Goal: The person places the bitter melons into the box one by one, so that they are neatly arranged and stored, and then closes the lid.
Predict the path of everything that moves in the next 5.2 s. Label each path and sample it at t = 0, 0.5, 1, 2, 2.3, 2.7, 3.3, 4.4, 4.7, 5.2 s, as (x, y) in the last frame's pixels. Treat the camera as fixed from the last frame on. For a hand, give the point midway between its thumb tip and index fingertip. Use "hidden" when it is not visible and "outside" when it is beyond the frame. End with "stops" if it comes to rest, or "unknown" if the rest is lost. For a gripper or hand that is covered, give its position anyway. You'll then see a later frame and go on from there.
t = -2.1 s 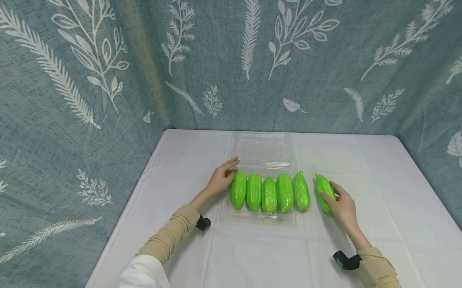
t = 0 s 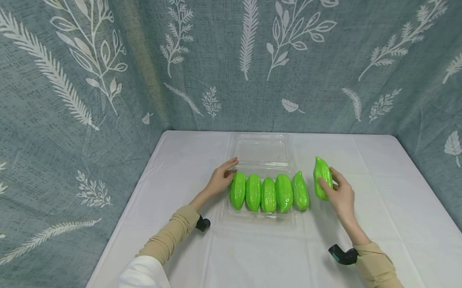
green bitter melon: (323, 178) (313, 176) (304, 174) (286, 174) (279, 175) (269, 177) (256, 181) (248, 183) stops
right hand: (315, 171) (305, 169) (295, 168) (277, 169) (270, 169) (260, 170) (247, 174) (240, 175) stops

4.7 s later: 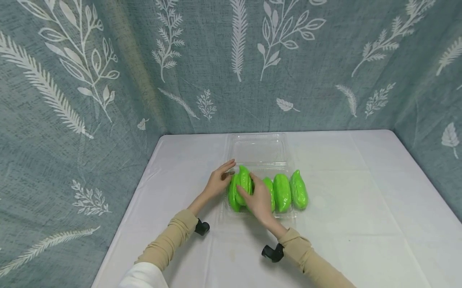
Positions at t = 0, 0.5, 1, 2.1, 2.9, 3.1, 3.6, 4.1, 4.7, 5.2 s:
right hand: (235, 178) (235, 178) (237, 177) (245, 173) (267, 165) (275, 163) unknown

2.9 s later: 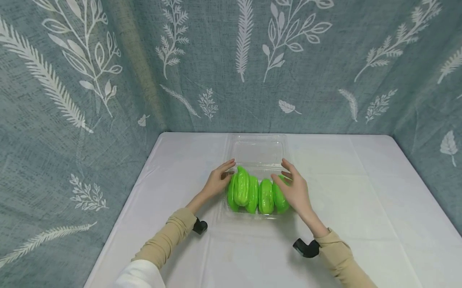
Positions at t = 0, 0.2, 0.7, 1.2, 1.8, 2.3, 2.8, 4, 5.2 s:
green bitter melon: (298, 194) (298, 194) (298, 194) (298, 194) (298, 194) (298, 194) (296, 193) (296, 193) (309, 181)

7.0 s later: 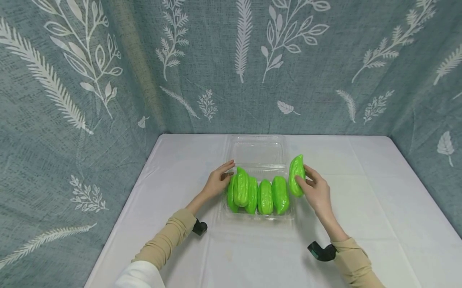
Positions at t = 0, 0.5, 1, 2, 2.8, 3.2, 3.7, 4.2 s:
green bitter melon: (297, 175) (289, 175) (280, 176) (273, 183) (269, 187) stops
right hand: (290, 169) (282, 169) (273, 170) (264, 177) (260, 179) stops

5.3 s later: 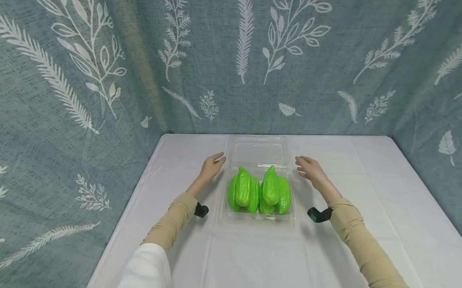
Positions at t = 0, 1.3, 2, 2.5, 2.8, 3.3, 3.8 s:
left hand: (216, 155) (218, 158) (218, 171) (219, 170) (220, 169) (217, 188) unknown
right hand: (287, 157) (285, 155) (283, 177) (286, 206) (284, 217) (288, 208) unknown

